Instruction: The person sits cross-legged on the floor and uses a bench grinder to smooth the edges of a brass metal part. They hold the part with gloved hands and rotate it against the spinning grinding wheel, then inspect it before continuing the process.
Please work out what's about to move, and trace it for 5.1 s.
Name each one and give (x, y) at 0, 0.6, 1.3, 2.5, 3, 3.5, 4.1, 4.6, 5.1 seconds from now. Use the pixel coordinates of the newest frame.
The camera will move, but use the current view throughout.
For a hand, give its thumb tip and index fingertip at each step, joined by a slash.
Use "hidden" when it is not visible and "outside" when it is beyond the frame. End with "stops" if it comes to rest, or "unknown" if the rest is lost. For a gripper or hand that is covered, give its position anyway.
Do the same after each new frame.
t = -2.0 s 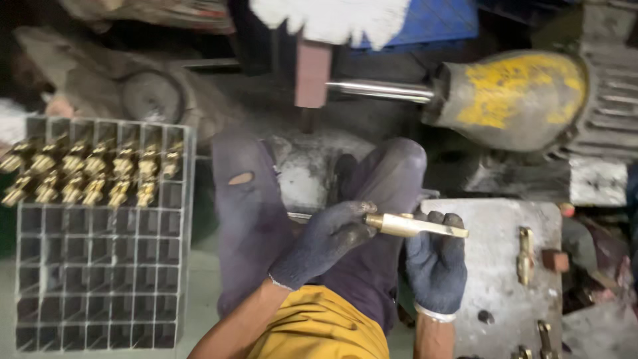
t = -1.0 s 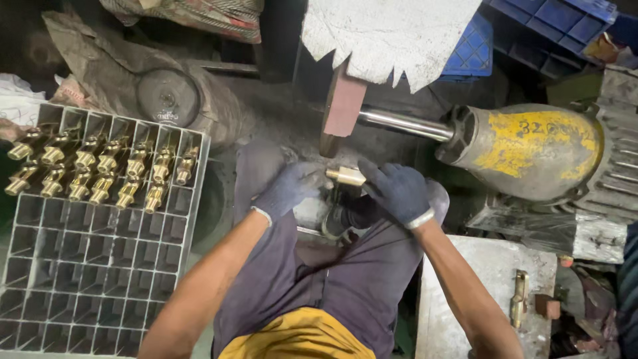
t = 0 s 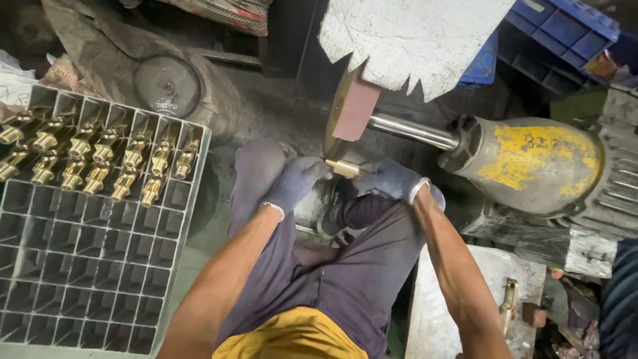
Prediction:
long brass part: (346, 169) (368, 245) (358, 243) (343, 163) (368, 268) (205, 230) (248, 219) (250, 228) (281, 226)
small dark gray stone: outside outside outside outside outside (444, 313) (409, 246) (314, 168) (464, 240)
left hand: (324, 168)/(326, 178) (336, 230)/(352, 218) (332, 236)/(343, 223) (322, 162)/(327, 173) (334, 259)/(349, 244) (217, 263)/(219, 250) (227, 222)/(241, 215) (226, 229)/(258, 223) (244, 225)/(257, 220)
right hand: (357, 185)/(355, 182) (386, 272)/(391, 237) (366, 265)/(380, 235) (353, 177)/(356, 181) (373, 296)/(378, 250) (431, 336)/(438, 340) (396, 248)/(393, 231) (315, 168)/(312, 169) (447, 242)/(450, 241)

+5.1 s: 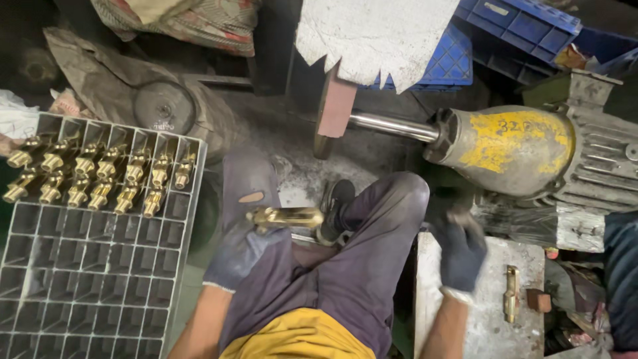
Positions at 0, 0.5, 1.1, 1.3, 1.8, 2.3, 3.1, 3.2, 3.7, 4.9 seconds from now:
long brass part: (285, 216) (352, 243) (325, 219) (321, 199) (328, 183) (331, 179) (328, 178) (330, 179) (330, 175) (333, 247)
small dark gray stone: (458, 215) (490, 336) stops
left hand: (250, 217)/(262, 212) (317, 205)/(324, 209) (311, 170)/(335, 186) (307, 154)/(331, 179) (306, 145)/(331, 165) (316, 149)/(337, 163) (312, 146)/(337, 157) (312, 147)/(336, 159) (314, 157)/(334, 171) (330, 196)/(341, 191)
right hand: (443, 222)/(445, 221) (440, 269)/(433, 253) (332, 249)/(313, 223) (327, 222)/(314, 203) (335, 196)/(324, 182) (337, 184)/(326, 175) (337, 179)/(328, 176) (337, 180)/(329, 177) (337, 174)/(330, 173) (332, 283)/(354, 241)

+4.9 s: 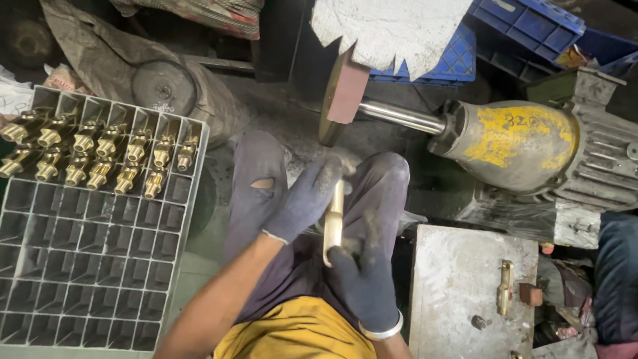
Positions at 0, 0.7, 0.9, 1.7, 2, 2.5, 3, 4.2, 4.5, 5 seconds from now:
long brass part: (334, 219) (325, 171) (327, 169) (329, 165) (330, 164) (327, 160) (331, 206) (337, 161) (333, 163) (331, 159)
left hand: (332, 171)/(342, 168) (313, 136)/(336, 160) (311, 135)/(337, 156) (311, 132)/(341, 141) (311, 134)/(340, 146) (299, 151)/(326, 155) (299, 183)/(310, 164) (303, 159)/(305, 152) stops
right hand: (333, 251)/(355, 213) (329, 181)/(322, 175) (331, 176)/(324, 171) (334, 159)/(328, 154) (333, 157)/(329, 155) (326, 157)/(325, 155) (370, 230)/(350, 221) (358, 174)/(362, 160) (356, 173)/(355, 162) (358, 168)/(352, 166)

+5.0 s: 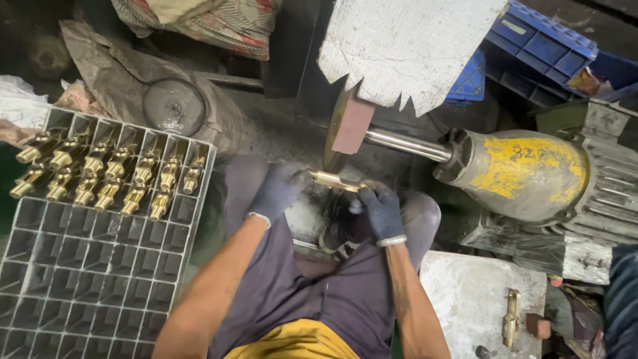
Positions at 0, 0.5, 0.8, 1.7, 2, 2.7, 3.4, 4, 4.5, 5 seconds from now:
long brass part: (336, 182) (338, 181) (332, 179) (335, 175) (345, 179) (375, 239) (328, 219) (322, 176) (322, 179) (334, 198)
left hand: (309, 177)/(311, 175) (308, 173)/(312, 177) (303, 174)/(310, 173) (307, 167)/(311, 172) (317, 171)/(320, 172) (335, 274)/(339, 259) (299, 214)/(311, 190) (310, 154)/(314, 147) (310, 151)/(311, 154) (289, 197)/(299, 186)
right hand: (362, 190)/(356, 188) (363, 186)/(359, 195) (360, 183)/(355, 191) (363, 178)/(360, 184) (372, 182)/(365, 193) (333, 285)/(329, 269) (350, 245)/(353, 221) (333, 206)/(332, 209) (330, 204)/(325, 211) (366, 212)/(367, 196)

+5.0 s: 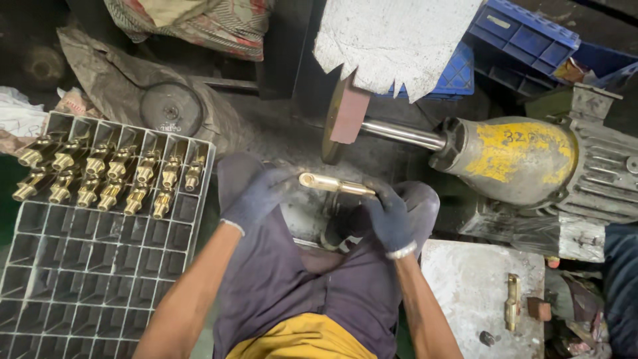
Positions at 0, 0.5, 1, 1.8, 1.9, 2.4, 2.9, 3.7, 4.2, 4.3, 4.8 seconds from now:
long brass part: (336, 184) (342, 170) (341, 171) (336, 168) (340, 168) (350, 172) (354, 178) (349, 199) (322, 178) (319, 186) (324, 173)
left hand: (292, 184)/(301, 174) (307, 169)/(311, 165) (307, 164)/(313, 165) (304, 164)/(308, 171) (309, 163)/(313, 167) (292, 167)/(309, 154) (320, 169)/(326, 175) (339, 207)/(347, 194) (322, 168)/(325, 164) (321, 169)/(322, 169) (311, 167)/(317, 169)
right hand: (368, 196)/(368, 181) (370, 180)/(367, 171) (368, 174)/(364, 171) (364, 170)/(360, 175) (367, 170)/(362, 174) (381, 180)/(378, 173) (383, 189)/(380, 193) (327, 226)/(332, 220) (306, 197)/(311, 195) (300, 213)/(306, 209) (326, 183)/(321, 191)

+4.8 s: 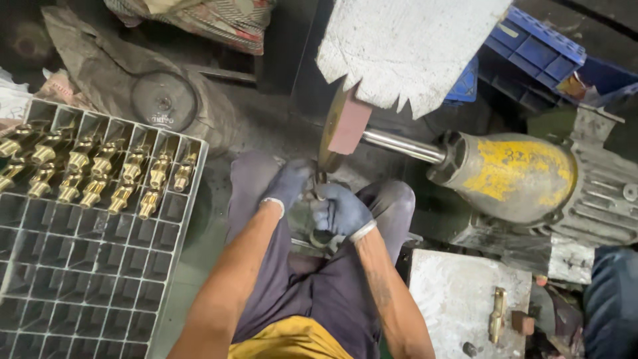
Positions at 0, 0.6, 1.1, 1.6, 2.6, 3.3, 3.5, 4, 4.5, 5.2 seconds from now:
long brass part: (319, 182) (309, 188) (303, 172) (316, 179) (324, 230) (320, 193) (321, 190) (320, 191) (321, 199) (321, 199)
left hand: (306, 175)/(311, 176) (264, 188)/(270, 187) (280, 173)/(281, 163) (297, 178)/(300, 168) (309, 197)/(325, 192) (314, 178)/(323, 183) (314, 172)/(321, 175) (310, 183)/(320, 183) stops
right hand: (320, 194)/(316, 202) (344, 205)/(344, 194) (330, 179)/(330, 186) (319, 200)/(318, 190) (322, 275)/(317, 252) (321, 200)/(314, 199) (325, 201)/(315, 196) (323, 208)/(317, 208) (327, 212)/(316, 211) (328, 213)/(319, 212)

